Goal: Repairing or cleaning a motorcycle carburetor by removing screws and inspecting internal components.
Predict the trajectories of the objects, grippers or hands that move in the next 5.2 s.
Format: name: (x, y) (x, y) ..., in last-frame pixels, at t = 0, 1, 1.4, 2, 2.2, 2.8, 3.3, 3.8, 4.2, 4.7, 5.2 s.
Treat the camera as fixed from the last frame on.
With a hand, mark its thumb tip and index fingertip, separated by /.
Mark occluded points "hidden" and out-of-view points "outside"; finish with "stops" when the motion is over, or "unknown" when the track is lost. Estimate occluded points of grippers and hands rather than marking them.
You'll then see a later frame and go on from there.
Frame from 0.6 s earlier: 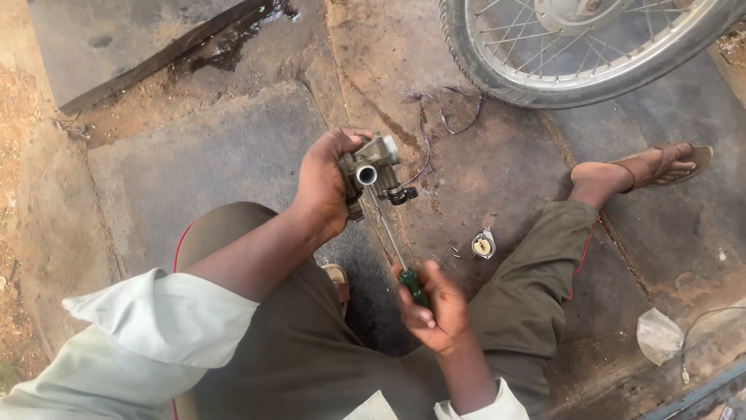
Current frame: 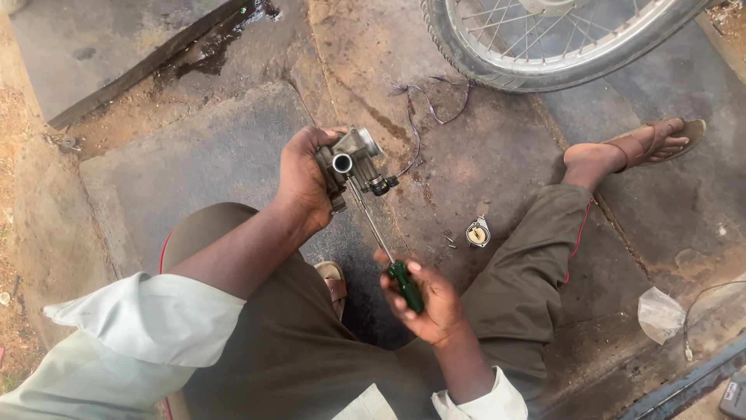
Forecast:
metal carburetor: (352, 166) (353, 169) (353, 166) (335, 154) (334, 152) (331, 147) (336, 152) (341, 150) (350, 159) (347, 158) (344, 156)
green-handled screwdriver: (385, 247) (389, 246) (387, 245) (387, 239) (398, 234) (397, 229) (398, 233) (402, 232) (424, 253) (406, 250) (410, 248)
left hand: (328, 136)/(344, 134) (330, 139)/(347, 137) (330, 138)/(347, 137) (309, 129)/(349, 123) (306, 128)/(343, 124) (302, 123)/(337, 118) (308, 125)/(338, 122) (314, 127)/(345, 124) (318, 126)/(345, 121) (313, 131)/(334, 120) (312, 130)/(339, 119)
right hand: (413, 266)/(380, 257) (407, 270)/(401, 256) (401, 274)/(400, 261) (423, 265)/(391, 269) (411, 266)/(422, 252) (413, 268)/(426, 245) (444, 272)/(426, 245) (418, 275)/(422, 255) (437, 288)/(448, 275) (426, 287)/(433, 271) (431, 283)/(439, 264)

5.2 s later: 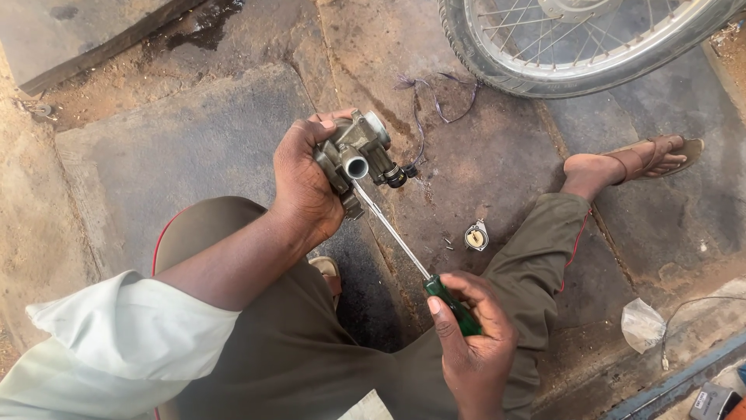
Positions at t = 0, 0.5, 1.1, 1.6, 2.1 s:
metal carburetor: (356, 157) (362, 165) (385, 189) (387, 222) (412, 235)
green-handled screwdriver: (416, 261) (437, 276) (510, 165) (484, 171) (578, 244)
left hand: (324, 127)/(352, 116) (331, 138)/(358, 127) (375, 206)/(383, 152) (407, 222)/(411, 174) (393, 293)/(412, 188)
right hand: (436, 300)/(445, 281) (479, 315)/(509, 276) (575, 156)/(585, 137) (528, 148)/(589, 100) (623, 184)/(617, 202)

